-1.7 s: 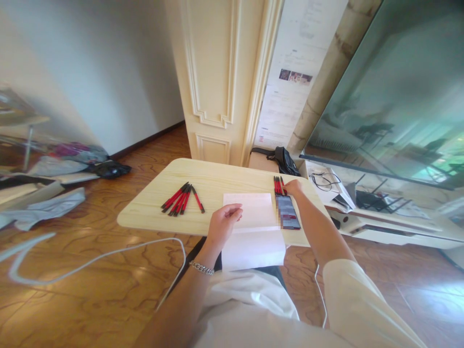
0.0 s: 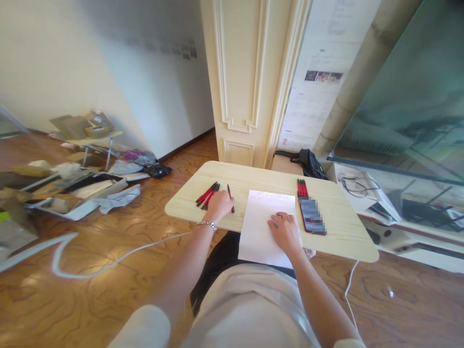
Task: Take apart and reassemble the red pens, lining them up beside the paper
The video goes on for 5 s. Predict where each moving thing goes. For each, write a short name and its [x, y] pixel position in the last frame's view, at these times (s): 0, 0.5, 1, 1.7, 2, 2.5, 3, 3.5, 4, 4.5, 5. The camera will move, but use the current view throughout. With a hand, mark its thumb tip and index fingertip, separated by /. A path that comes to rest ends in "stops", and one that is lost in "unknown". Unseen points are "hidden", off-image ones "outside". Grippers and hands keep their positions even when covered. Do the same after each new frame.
red pen (barrel): [231, 198] [269, 220] [270, 221] [274, 223] [270, 221] [272, 223] [268, 228] [271, 233] [270, 232] stops
left hand: [234, 199]/[229, 202] [271, 219]/[266, 221] [268, 217]/[263, 224] [263, 219]/[262, 225] [270, 213]/[274, 218] [274, 216]/[274, 224] [273, 219]/[274, 225] [274, 222]/[276, 229] [274, 222]/[275, 224] stops
right hand: [272, 221]/[270, 218] [280, 220]/[277, 216] [284, 218]/[279, 217] [269, 206]/[273, 211] [272, 204]/[268, 210] [272, 201]/[267, 207] [275, 205]/[270, 209] [276, 207]/[271, 211] [276, 208]/[271, 209] [273, 210]/[271, 211] [271, 211]/[268, 209]

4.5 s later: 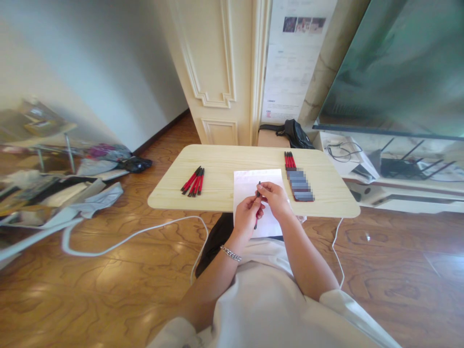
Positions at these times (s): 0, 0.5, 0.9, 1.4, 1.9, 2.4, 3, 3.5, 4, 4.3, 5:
red pen (barrel): [257, 209] [256, 209] [254, 211] [249, 214] [250, 214] [253, 213] [250, 215] [251, 214] [254, 215] stops
black pen grip tip: hidden hidden [256, 179] [250, 187] stops
thin ink refill: hidden hidden [255, 190] hidden hidden hidden hidden hidden [257, 187] [262, 179] [262, 190]
left hand: [261, 198]/[263, 200] [260, 199]/[262, 201] [258, 198]/[261, 197] [251, 199]/[254, 197] [251, 198]/[254, 197] [256, 199]/[259, 198] [254, 199]/[256, 198] [254, 199]/[256, 198] [259, 200]/[261, 199] stops
right hand: [260, 186]/[258, 187] [258, 187]/[254, 186] [259, 177]/[256, 175] [250, 184]/[252, 182] [252, 181]/[252, 186] [255, 184]/[254, 188] [257, 187]/[259, 191] [259, 184]/[259, 189] [258, 188]/[257, 191] [262, 175]/[262, 180] [261, 182]/[263, 188]

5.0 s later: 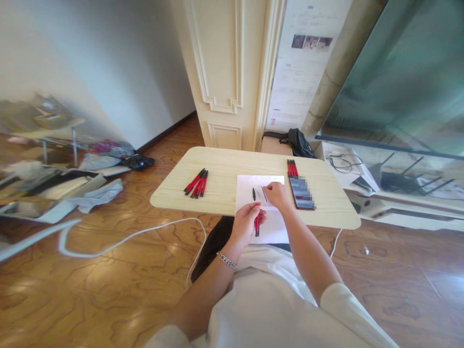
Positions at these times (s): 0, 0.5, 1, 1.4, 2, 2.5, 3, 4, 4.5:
red pen (barrel): [257, 223] [258, 218] [257, 218] [260, 222] [260, 217] [265, 212] [276, 195] [276, 196] [267, 198]
left hand: [261, 206]/[261, 205] [261, 204]/[265, 209] [260, 205]/[264, 211] [262, 205]/[262, 210] [259, 200]/[259, 203] [263, 197]/[264, 196] [260, 200]/[258, 202] [265, 209]/[265, 211] [262, 205]/[263, 204]
right hand: [264, 188]/[265, 194] [262, 202]/[256, 204] [260, 203]/[255, 204] [270, 191]/[268, 194] [270, 194]/[268, 195] [266, 205]/[267, 204] [277, 194]/[275, 194] [273, 189]/[277, 192] [270, 189]/[267, 193]

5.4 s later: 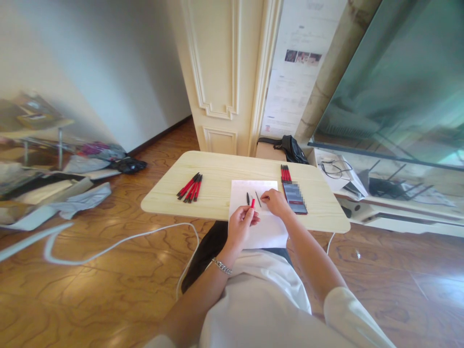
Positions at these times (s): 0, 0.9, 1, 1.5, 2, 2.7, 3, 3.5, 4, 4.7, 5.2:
thin ink refill: [257, 198] [257, 198] [257, 198] [257, 198] [257, 195] [261, 186] [257, 193] [256, 196] [252, 198] [258, 196] [260, 196]
right hand: [264, 199]/[261, 199] [260, 201]/[257, 199] [260, 202]/[257, 200] [262, 195]/[260, 195] [261, 194]/[262, 195] [265, 184]/[264, 183] [258, 195]/[257, 194] [258, 199]/[255, 201] [253, 196]/[254, 198] [267, 182]/[265, 182] [266, 182]/[264, 181]

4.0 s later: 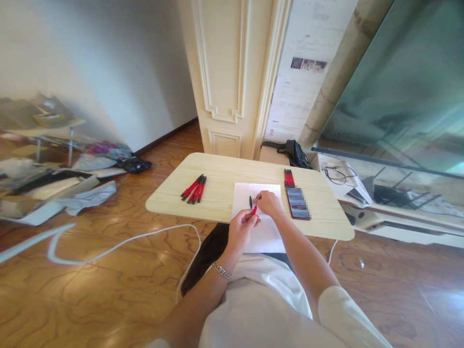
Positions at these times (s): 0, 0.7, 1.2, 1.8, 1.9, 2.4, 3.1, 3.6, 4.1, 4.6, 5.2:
black pen grip tip: [251, 202] [251, 202] [251, 202] [251, 202] [251, 202] [251, 202] [267, 185] [265, 186] [260, 199] [261, 203] [264, 202]
right hand: [256, 199]/[257, 201] [271, 186]/[268, 185] [270, 186]/[267, 185] [265, 192]/[263, 191] [263, 195]/[261, 193] [253, 197]/[255, 198] [270, 179]/[270, 177] [267, 181]/[268, 179] [261, 193]/[262, 190] [262, 199]/[263, 195] [263, 203]/[261, 203]

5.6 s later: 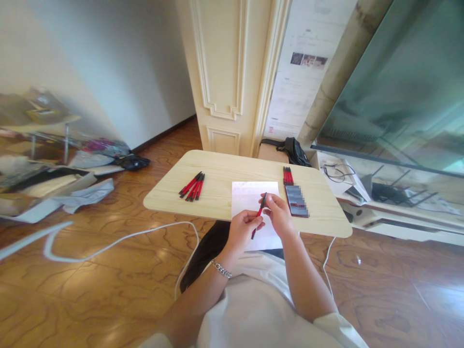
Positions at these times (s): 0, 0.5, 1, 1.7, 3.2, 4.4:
red pen (barrel): [258, 216] [258, 216] [258, 216] [258, 216] [260, 203] [285, 198]
black pen grip tip: [264, 200] [263, 202] [262, 202] [261, 203] [242, 204] [273, 208]
left hand: [263, 218]/[261, 216] [263, 218]/[262, 216] [263, 218]/[261, 216] [263, 217]/[262, 216] [261, 205]/[260, 202] [246, 207]/[249, 202]
right hand: [267, 198]/[263, 199] [266, 198]/[262, 198] [266, 197]/[261, 196] [265, 197]/[260, 197] [269, 202]/[267, 201] [300, 181]/[291, 189]

